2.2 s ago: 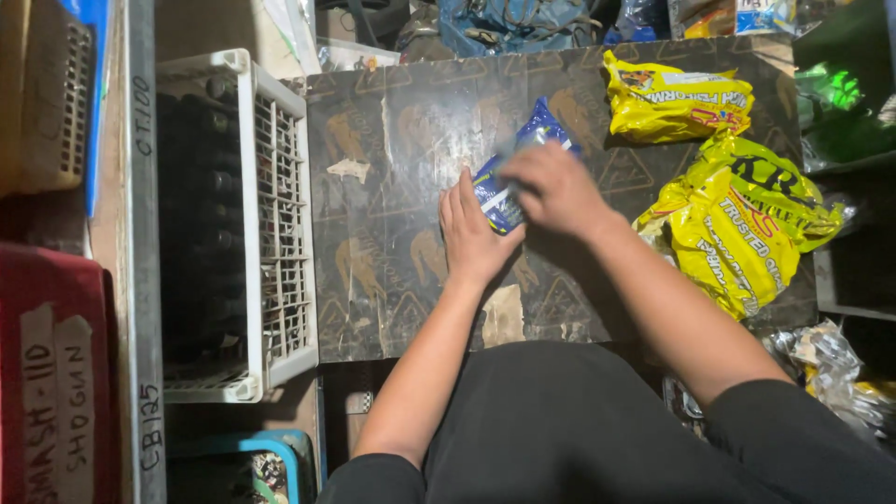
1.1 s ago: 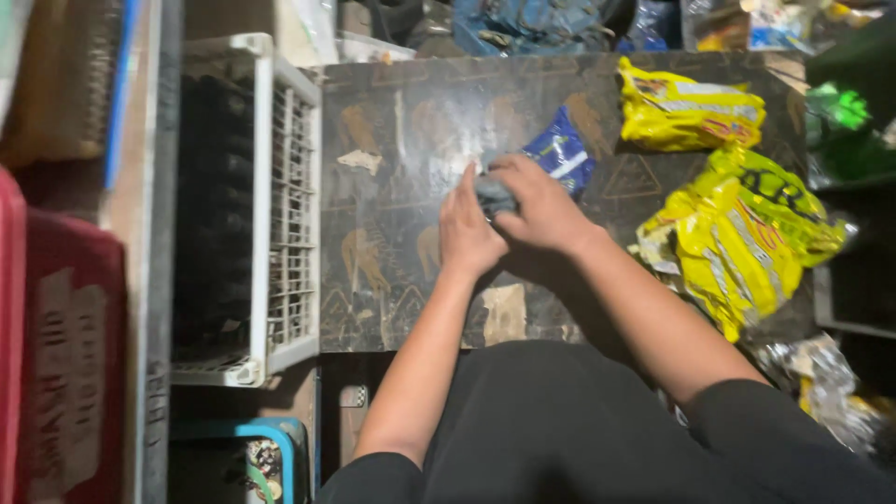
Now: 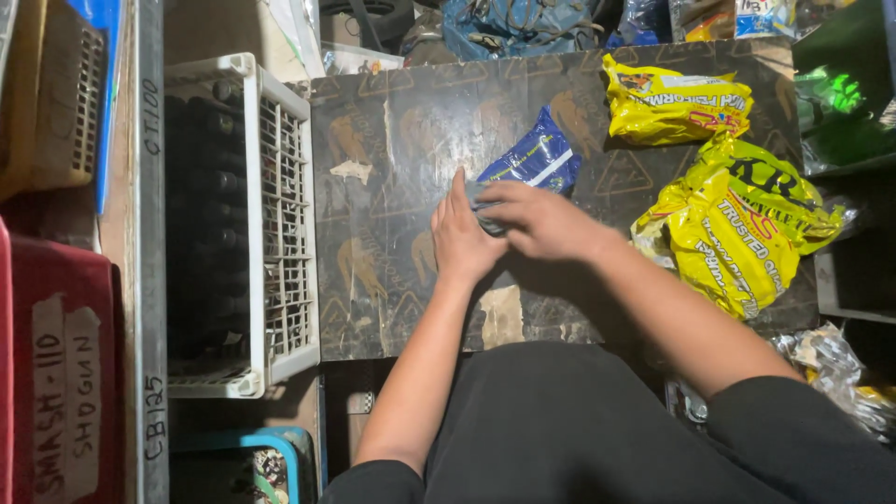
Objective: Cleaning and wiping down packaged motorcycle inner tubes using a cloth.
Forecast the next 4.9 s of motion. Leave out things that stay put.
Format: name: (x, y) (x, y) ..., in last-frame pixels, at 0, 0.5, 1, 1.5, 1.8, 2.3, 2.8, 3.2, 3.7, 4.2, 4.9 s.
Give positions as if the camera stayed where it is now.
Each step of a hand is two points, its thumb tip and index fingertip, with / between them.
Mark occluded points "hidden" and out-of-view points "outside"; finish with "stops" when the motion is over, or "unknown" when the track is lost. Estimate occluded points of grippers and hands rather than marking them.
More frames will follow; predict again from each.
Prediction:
small grey cloth: (486, 210) (531, 161) (500, 172) (491, 208) (495, 179) (488, 197) (513, 200) (511, 192) (521, 161) (505, 203) (523, 155)
left hand: (514, 236)/(460, 173) (521, 240)/(465, 173) (520, 238)/(471, 170) (506, 233)/(469, 172) (507, 219)/(472, 166) (511, 231)/(470, 168) (522, 238)/(475, 170) (528, 238)/(484, 183) stops
right hand: (516, 230)/(483, 214) (539, 195)/(525, 175) (516, 195)/(495, 177) (509, 231)/(491, 225) (508, 198)/(488, 182) (515, 223)/(484, 209) (536, 210)/(517, 194) (528, 208)/(512, 191) (534, 181)/(530, 162) (524, 214)/(510, 209) (538, 164)/(518, 147)

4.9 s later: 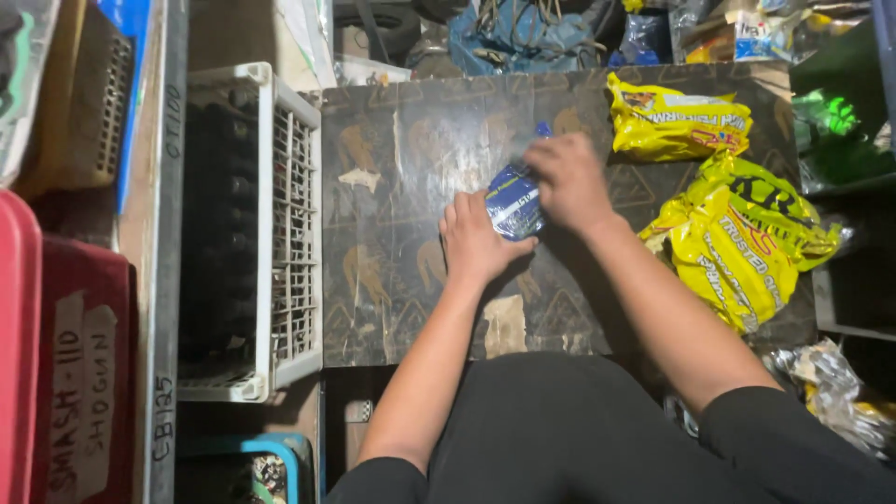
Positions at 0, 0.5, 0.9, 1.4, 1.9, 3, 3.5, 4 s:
blue inner tube package: (524, 189) (520, 189) (521, 181) (517, 181) (530, 168) (525, 189) stops
small grey cloth: (528, 165) (517, 164) (513, 180) (516, 157) (481, 193) (556, 148) (554, 161) (542, 182)
left hand: (532, 249)/(485, 196) (534, 247)/(482, 194) (534, 246)/(481, 197) (534, 242)/(481, 192) (510, 236)/(475, 204) (531, 249)/(484, 192) (540, 247)/(487, 191) (535, 232)/(517, 207)
right hand: (542, 174)/(523, 157) (540, 171)/(522, 166) (526, 190)/(509, 180) (532, 186)/(515, 166) (494, 217)/(483, 212) (559, 160)/(558, 148) (556, 184)/(554, 170) (548, 203)/(543, 188)

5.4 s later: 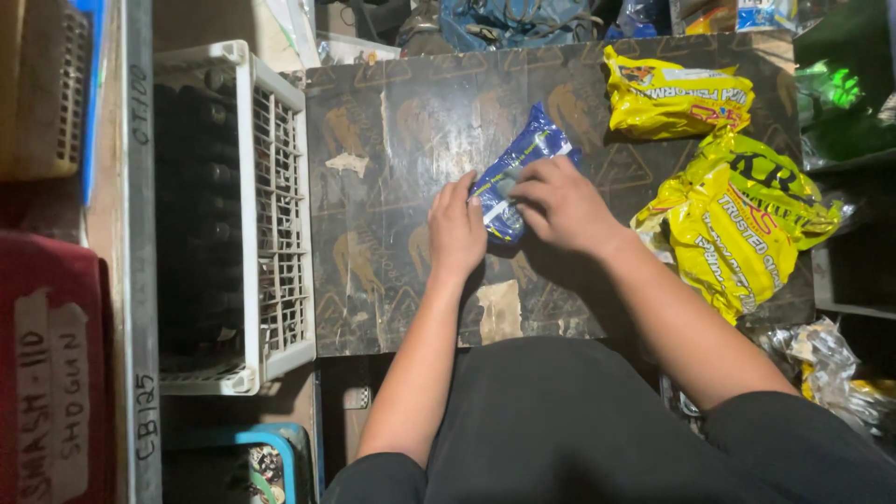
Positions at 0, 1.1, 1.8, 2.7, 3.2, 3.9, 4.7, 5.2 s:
blue inner tube package: (521, 168) (510, 172) (519, 165) (532, 156) (517, 175) (537, 158) (537, 158) (528, 157)
small grey cloth: (510, 188) (518, 160) (513, 175) (486, 174) (541, 121) (473, 187) (498, 175) (546, 113)
left hand: (472, 198)/(474, 173) (510, 214)/(498, 215) (503, 212)/(494, 207) (520, 228)/(474, 198) (505, 215)/(490, 165) (494, 211)/(438, 155) (506, 219)/(456, 159) (509, 210)/(493, 168)
right hand: (523, 208)/(516, 196) (525, 184)/(522, 170) (527, 196)/(521, 185) (500, 194)/(482, 182) (540, 149)/(536, 133) (498, 201)/(475, 204) (507, 202)/(495, 190) (558, 129)/(549, 120)

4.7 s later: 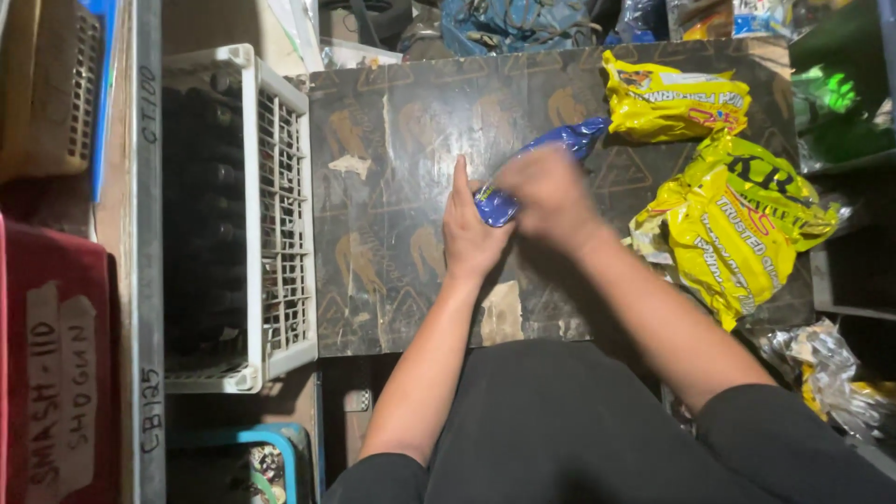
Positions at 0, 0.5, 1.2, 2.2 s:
blue inner tube package: (540, 160) (531, 159) (527, 185) (533, 179)
small grey cloth: (501, 176) (549, 115) (546, 156) (495, 204)
left hand: (509, 220)/(460, 161) (512, 212)/(496, 170) (517, 234)/(506, 194) (523, 243)/(479, 175)
right hand: (511, 203)/(498, 192) (561, 131)/(552, 121) (556, 158)/(538, 154) (506, 215)/(498, 211)

